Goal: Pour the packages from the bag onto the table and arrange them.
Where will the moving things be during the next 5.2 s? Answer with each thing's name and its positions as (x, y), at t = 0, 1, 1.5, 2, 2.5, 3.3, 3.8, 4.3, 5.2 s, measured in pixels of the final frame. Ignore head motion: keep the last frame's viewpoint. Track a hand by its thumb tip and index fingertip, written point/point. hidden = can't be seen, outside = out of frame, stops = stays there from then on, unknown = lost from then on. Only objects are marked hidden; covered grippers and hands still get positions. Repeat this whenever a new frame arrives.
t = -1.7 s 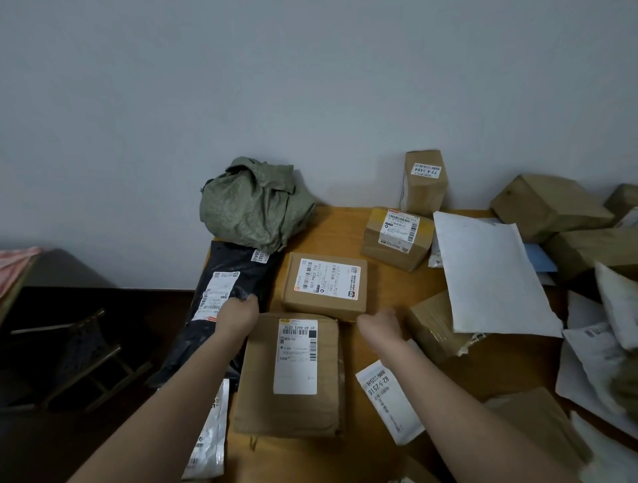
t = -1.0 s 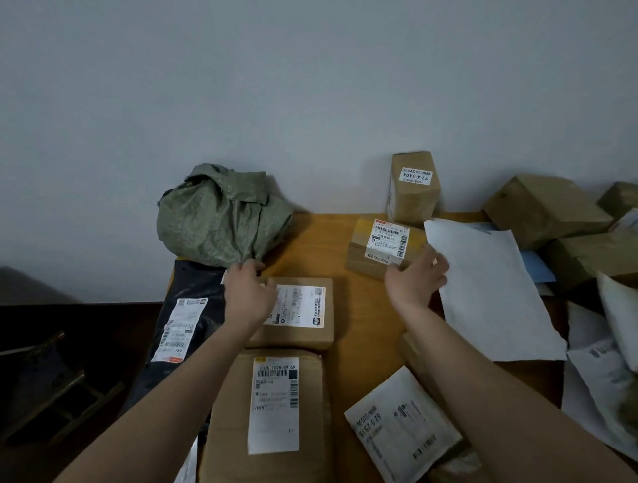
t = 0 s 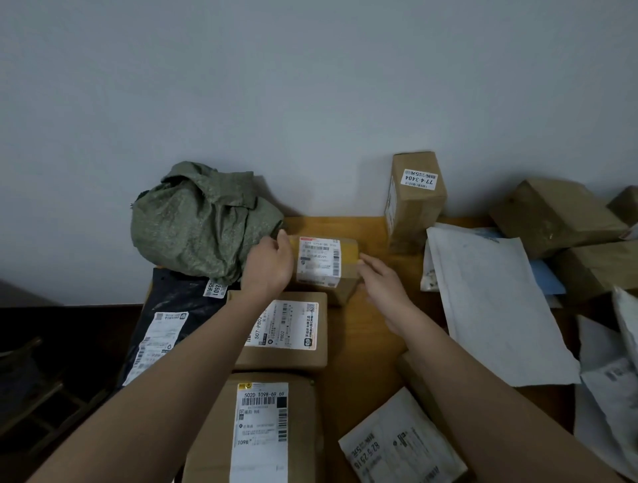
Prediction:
small box with yellow tape: (324, 267) (306, 269) stops
oblong cardboard box with two labels: (416, 199) (403, 193) (334, 219) (331, 224) stops
left hand: (280, 229)/(278, 248) (302, 219)/(303, 229) (295, 219)/(295, 229) (294, 219)/(291, 231) (312, 280)/(297, 259) outside outside outside outside
right hand: (358, 259)/(360, 251) (400, 190)/(442, 174) (384, 230)/(389, 230) (377, 223)/(393, 214) (422, 280)/(417, 274) outside/(421, 477) outside outside outside

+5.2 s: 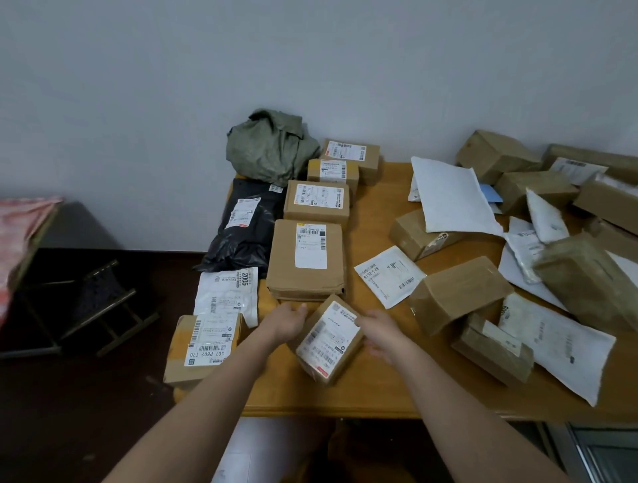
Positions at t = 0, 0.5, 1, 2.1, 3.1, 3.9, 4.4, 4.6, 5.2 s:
small cardboard box with large label: (328, 339) (304, 336) (280, 337) (261, 328) stops
wide cardboard box with red-marked label: (461, 294) (461, 294) (461, 294) (456, 293) (482, 262) (477, 267) stops
large dark tape-wrapped box: (590, 282) (590, 282) (590, 282) (590, 282) (590, 282) (544, 293) (569, 341) (550, 347) (550, 347)
left hand: (308, 300)/(298, 312) (285, 292)/(282, 301) (277, 293)/(274, 303) (403, 269)/(401, 280) (455, 239)/(462, 253) (561, 242)/(550, 246) (599, 259)/(589, 284) (560, 224)/(562, 237) (426, 198)/(403, 206)
right hand: (354, 319)/(364, 314) (323, 325)/(331, 320) (305, 330)/(305, 321) (468, 272)/(467, 258) (550, 273)/(544, 272) (622, 256)/(617, 263) (634, 264)/(634, 275) (604, 238)/(595, 239) (491, 199)/(483, 196)

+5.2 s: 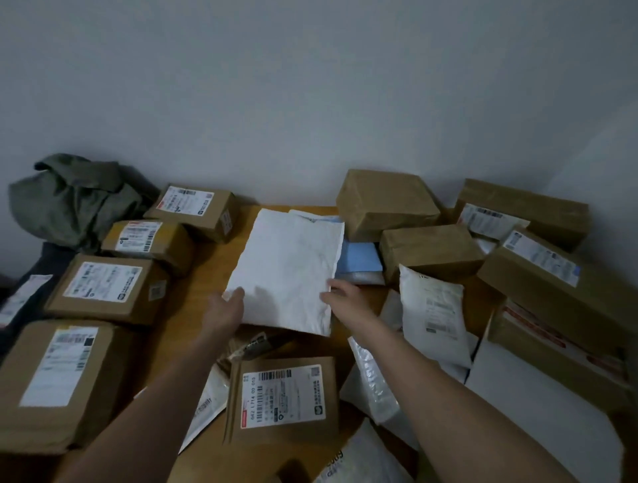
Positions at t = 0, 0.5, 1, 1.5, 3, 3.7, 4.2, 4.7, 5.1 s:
large plain white padded envelope: (287, 271) (267, 261) stops
long taped box with label over its edge: (254, 342) (254, 342) (240, 330) (251, 343) (250, 348) stops
puffy white pouch: (435, 315) (435, 315) (435, 315) (435, 315) (378, 310) (351, 314) stops
shiny white bubble pouch: (373, 378) (373, 378) (373, 378) (373, 378) (373, 378) (355, 406) (355, 400) (366, 449) (366, 449)
left hand: (239, 288)/(221, 293) (222, 292)/(198, 304) (186, 302)/(172, 317) (194, 342)/(194, 348) (328, 297)/(308, 300) (356, 324)/(359, 343) (310, 357)/(319, 366) (244, 400)/(256, 400) (171, 407)/(187, 405)
right hand: (322, 293)/(325, 281) (346, 318)/(342, 309) (279, 301)/(281, 292) (315, 344)/(321, 340) (420, 339)/(424, 328) (366, 403)/(371, 353) (376, 390)/(388, 350) (385, 396)/(396, 383) (297, 412)/(299, 410)

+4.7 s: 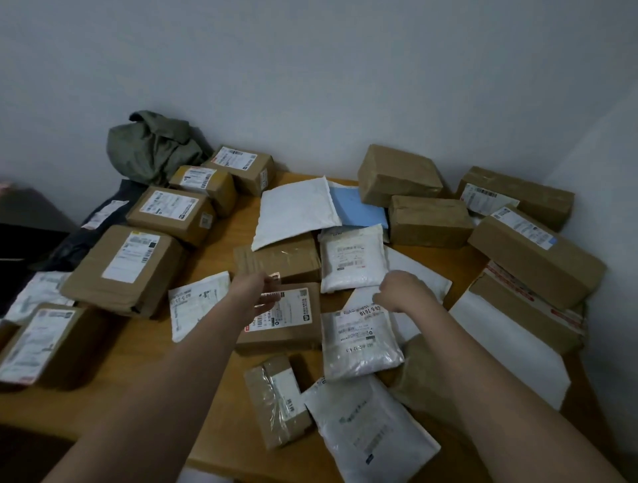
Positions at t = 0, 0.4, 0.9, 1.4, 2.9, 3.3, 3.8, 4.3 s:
small flat white mailer with label: (197, 304) (197, 304) (183, 304) (179, 314) (128, 385) (102, 380) (79, 382) (68, 383)
left hand: (269, 281)/(277, 284) (217, 277)/(227, 281) (147, 321)/(154, 327) (128, 345)/(131, 348) (120, 357)/(124, 353) (97, 356)/(106, 352) (105, 353)/(117, 351) (112, 350)/(124, 349)
right hand: (374, 298)/(384, 294) (306, 294)/(307, 296) (185, 324)/(199, 306) (172, 332)/(186, 314) (184, 358)/(212, 337) (150, 364)/(172, 344) (141, 368)/(145, 362) (139, 374)/(135, 365)

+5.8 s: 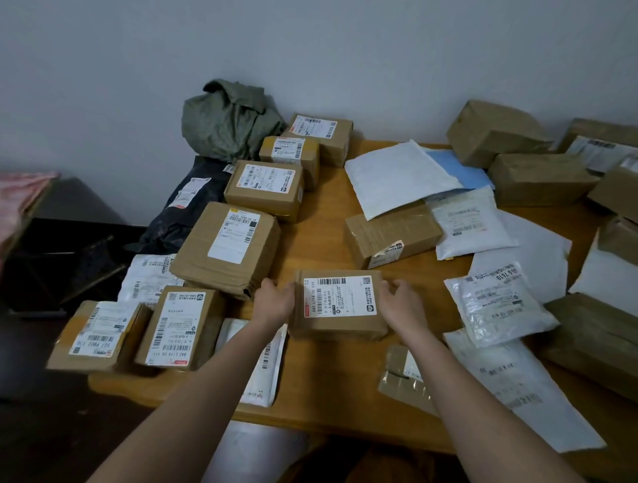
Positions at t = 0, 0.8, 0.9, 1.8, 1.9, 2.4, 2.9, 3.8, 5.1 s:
wide cardboard box with red-marked label: (339, 303) (340, 306) (339, 309) (332, 372) (332, 373) (340, 382) stops
small clear-taped box with narrow label: (409, 378) (409, 378) (409, 378) (409, 378) (409, 378) (432, 365) (434, 363) (479, 334) (447, 418)
left hand: (289, 281)/(273, 281) (318, 288)/(313, 265) (317, 293)/(315, 270) (324, 324)/(305, 321) (323, 321)/(305, 323) (328, 319)/(311, 319) (417, 305)/(406, 305) (466, 301)/(431, 296) (416, 298)/(410, 299)
right hand: (384, 279)/(394, 280) (406, 278)/(417, 281) (399, 274)/(406, 270) (364, 304)/(377, 318) (362, 304)/(376, 319) (420, 307)/(417, 316) (442, 326)/(451, 340) (484, 331)/(478, 344) (466, 388)/(457, 367)

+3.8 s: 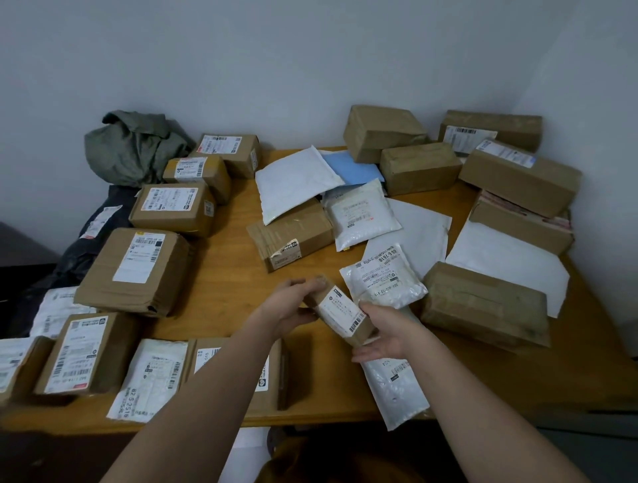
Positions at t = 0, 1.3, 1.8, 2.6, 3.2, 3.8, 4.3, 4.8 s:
long taped box with label over its edge: (291, 236) (291, 236) (291, 236) (291, 236) (295, 236) (280, 257) (272, 274) (264, 269)
small clear-taped box with narrow label: (340, 311) (337, 390) (333, 380) (337, 387) stops
left hand: (329, 284)/(313, 285) (295, 288)/(296, 290) (285, 282)/(284, 284) (238, 257)/(240, 261) (234, 253)/(240, 254) (213, 233)/(226, 246) (215, 252)/(228, 267) (188, 256)/(204, 269)
right hand: (354, 308)/(350, 320) (341, 360)/(347, 344) (351, 363)/(352, 367) (301, 273)/(305, 271) (309, 225)/(325, 216) (307, 208)/(311, 225) (289, 236)/(300, 247) (294, 237)/(301, 247)

